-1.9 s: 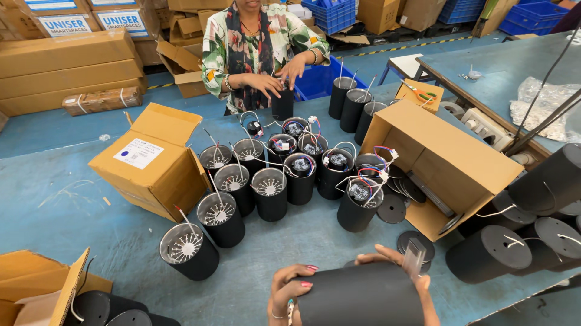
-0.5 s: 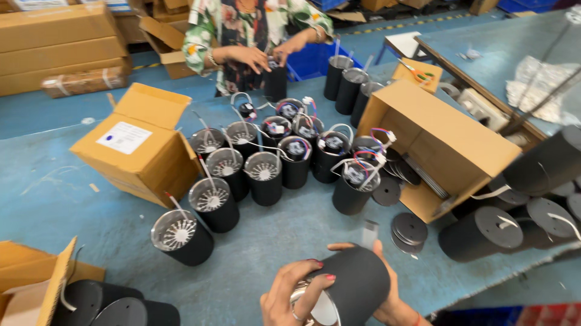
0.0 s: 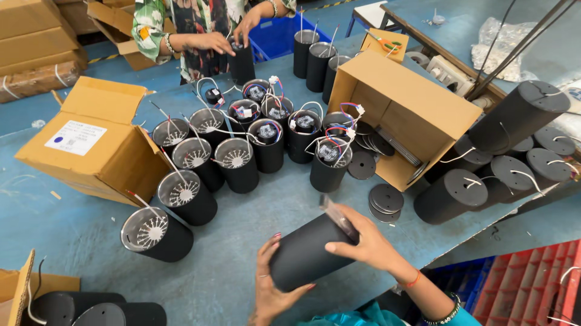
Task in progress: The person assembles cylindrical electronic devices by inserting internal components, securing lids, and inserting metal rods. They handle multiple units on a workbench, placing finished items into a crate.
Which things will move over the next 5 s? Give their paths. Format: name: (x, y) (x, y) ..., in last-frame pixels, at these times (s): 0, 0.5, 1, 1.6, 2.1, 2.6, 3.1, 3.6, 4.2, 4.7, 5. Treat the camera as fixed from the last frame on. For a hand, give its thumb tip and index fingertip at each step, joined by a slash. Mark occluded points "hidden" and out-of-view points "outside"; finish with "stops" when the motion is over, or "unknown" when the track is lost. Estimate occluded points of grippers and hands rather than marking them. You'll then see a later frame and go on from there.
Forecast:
black cylinder with lid: (310, 254) (303, 259) (303, 264) (308, 260) (308, 257) (174, 282) (172, 293) stops
metal bar tool with pins: (339, 218) (288, 253) (288, 255) (353, 207) (360, 204) (358, 207) (359, 207) (362, 207) (368, 221) stops
black cylinder with wired driver: (330, 166) (330, 166) (330, 166) (330, 166) (330, 166) (330, 166) (330, 166) (330, 166) (329, 167) (304, 214) (284, 269)
open black cylinder with heat sink: (156, 235) (156, 235) (156, 235) (156, 235) (156, 235) (156, 235) (156, 235) (160, 235) (198, 232) (196, 228) (197, 234)
left hand: (313, 283)/(278, 240) (323, 283)/(282, 239) (305, 287)/(284, 242) (294, 261)/(292, 237) (322, 280)/(297, 232) (202, 278)/(141, 270) (197, 230)/(171, 224) (183, 236)/(179, 237) (218, 242)/(209, 222) (219, 233)/(208, 213) (243, 244)/(238, 231)
right hand: (328, 247)/(324, 207) (306, 264)/(299, 243) (321, 266)/(304, 247) (364, 219)/(359, 203) (368, 223)/(370, 207) (362, 217)/(367, 202) (362, 219)/(368, 204) (365, 226)/(369, 213) (336, 182)/(339, 165) (317, 233)/(318, 224) (309, 286)/(303, 274)

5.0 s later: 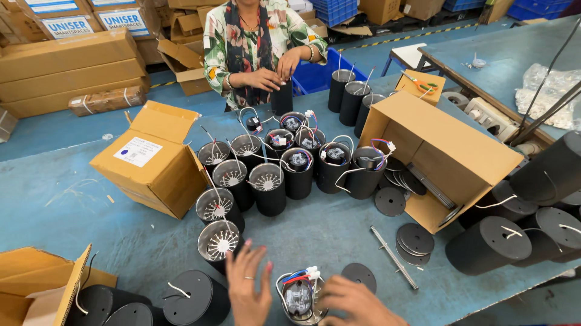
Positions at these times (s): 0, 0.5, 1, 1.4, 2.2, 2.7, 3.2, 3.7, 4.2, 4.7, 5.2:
black cylinder with wired driver: (302, 297) (307, 300) (332, 301) (331, 301) (333, 301) (334, 300) (332, 302) (334, 303) (325, 287) stops
left hand: (265, 265)/(261, 251) (304, 301)/(285, 272) (308, 297)/(299, 272) (313, 307)/(309, 292) (328, 290)/(332, 273) (324, 284)/(330, 274) (324, 291)/(328, 278) (327, 296)/(331, 284) (321, 291)/(316, 276) (325, 289)/(325, 276) (326, 280)/(327, 268)
right hand: (326, 319)/(321, 306) (333, 287)/(327, 267) (353, 291)/(345, 274) (347, 302)/(344, 288) (344, 310)/(345, 293) (338, 317)/(333, 296) (333, 299)/(335, 288) (357, 314)/(358, 291) (341, 273)/(332, 258) (343, 283)/(338, 270) (343, 282)/(346, 269)

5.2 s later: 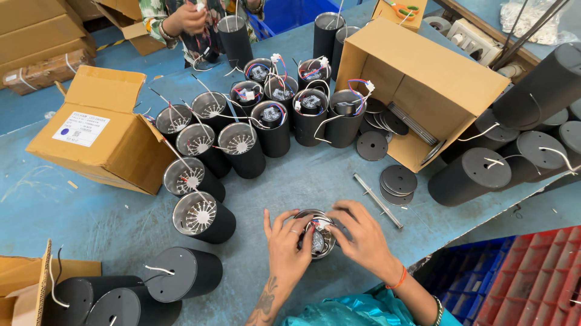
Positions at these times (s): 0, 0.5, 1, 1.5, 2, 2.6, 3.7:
left hand: (312, 229)/(312, 217) (321, 270)/(324, 257) (295, 256)/(301, 239) (306, 257)/(309, 243) (318, 262)/(311, 249) (321, 266)/(317, 248) (317, 266)/(323, 248)
right hand: (329, 228)/(330, 216) (323, 241)/(316, 227) (324, 255)/(320, 243) (325, 246)/(320, 235) (327, 258)/(323, 243) (328, 264)/(323, 240) (324, 237)/(328, 231)

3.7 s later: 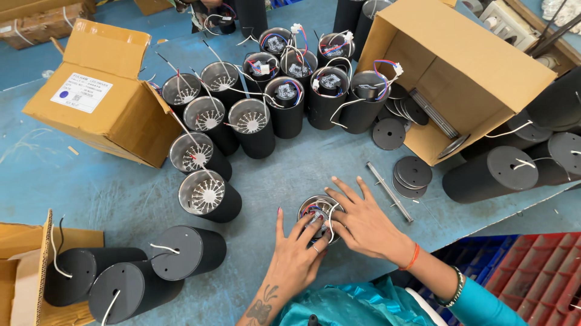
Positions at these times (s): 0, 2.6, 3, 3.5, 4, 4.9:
left hand: (322, 253)/(329, 236) (319, 217)/(324, 209) (328, 221)/(332, 213) (335, 218)/(341, 215) (342, 212)/(345, 207) (327, 212)/(332, 202)
right hand: (332, 226)/(336, 219) (320, 245)/(325, 217) (324, 255)/(335, 221) (355, 225)/(351, 212) (347, 229)/(353, 196) (372, 219)/(362, 187)

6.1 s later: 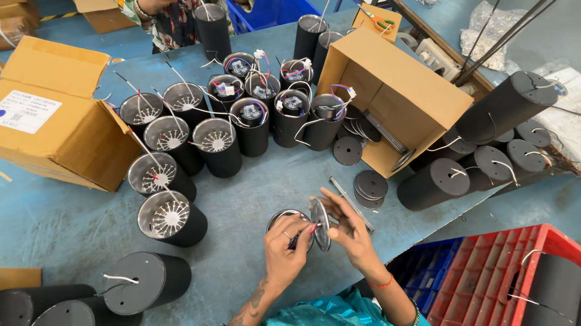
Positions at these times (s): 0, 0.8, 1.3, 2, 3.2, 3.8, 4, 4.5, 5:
black cylinder with wired driver: (290, 233) (280, 242) (289, 233) (292, 231) (290, 233) (288, 239) (287, 238) (297, 235) (319, 245)
black round lid: (320, 225) (297, 237) (297, 232) (297, 229) (297, 232) (290, 235) (288, 235) (306, 231) (325, 243)
left hand: (309, 228)/(310, 224) (291, 245)/(279, 214) (300, 237)/(297, 222) (299, 229)/(297, 222) (290, 244)/(290, 240) (304, 255)/(273, 214) (308, 258)/(272, 215) (313, 258)/(284, 209) (332, 271)/(310, 218)
right hand: (329, 232)/(322, 192) (292, 270)/(303, 196) (298, 252)/(293, 195) (295, 252)/(301, 189) (295, 260)/(287, 200) (292, 260)/(279, 217) (290, 258)/(275, 215) (308, 252)/(297, 212) (345, 271)/(305, 232)

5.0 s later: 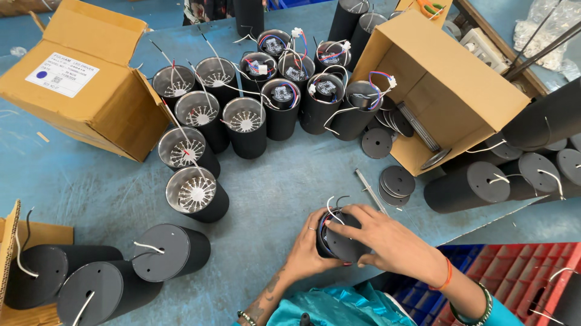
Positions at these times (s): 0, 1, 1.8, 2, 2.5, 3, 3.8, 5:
right hand: (362, 267)/(325, 222) (349, 261)/(321, 214) (354, 261)/(322, 215) (355, 260)/(327, 212) (356, 259)/(322, 216) (356, 259)/(324, 219) (361, 261)/(326, 220) (347, 259)/(318, 220)

